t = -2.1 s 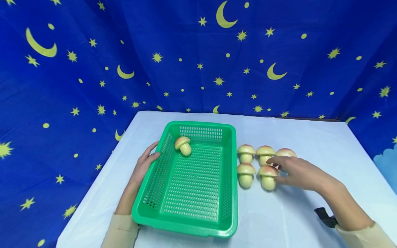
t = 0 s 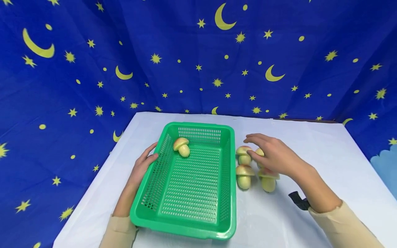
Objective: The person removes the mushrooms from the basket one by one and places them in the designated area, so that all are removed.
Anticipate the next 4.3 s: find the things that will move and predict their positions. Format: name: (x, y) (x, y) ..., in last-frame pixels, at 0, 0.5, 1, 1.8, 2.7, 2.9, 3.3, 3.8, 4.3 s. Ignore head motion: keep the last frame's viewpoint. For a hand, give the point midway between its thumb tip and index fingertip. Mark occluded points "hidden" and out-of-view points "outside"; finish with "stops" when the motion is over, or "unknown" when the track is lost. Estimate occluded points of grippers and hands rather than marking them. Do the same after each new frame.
right hand: (245, 148) (221, 143) (214, 143) (201, 139) (187, 134) (185, 133) (181, 135) (181, 136) (175, 138)

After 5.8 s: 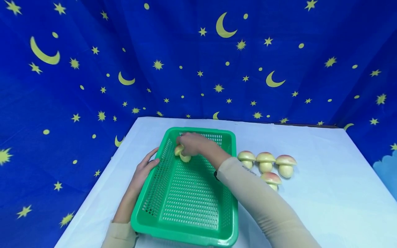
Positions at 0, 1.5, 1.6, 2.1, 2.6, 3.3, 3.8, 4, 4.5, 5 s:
yellow toy mushroom with reddish cap: (182, 152) (183, 151) (184, 150) (190, 146) (201, 144) (211, 145) (214, 145) (215, 147) (220, 147) (231, 149)
right hand: (179, 151) (180, 149) (181, 148) (187, 143) (197, 141) (208, 140) (213, 141) (214, 143) (221, 144) (231, 146)

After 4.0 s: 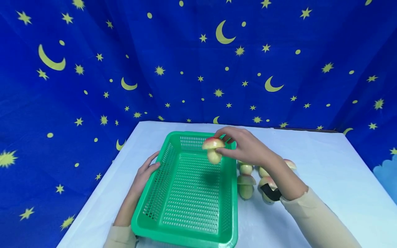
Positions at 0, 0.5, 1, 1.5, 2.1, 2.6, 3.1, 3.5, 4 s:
yellow toy mushroom with reddish cap: (214, 149) (219, 150) (229, 152) (239, 155) (247, 164) (260, 169) (273, 174) (283, 178) (293, 182)
right hand: (214, 146) (220, 147) (230, 150) (239, 153) (248, 160) (260, 165) (274, 170) (283, 174) (291, 179)

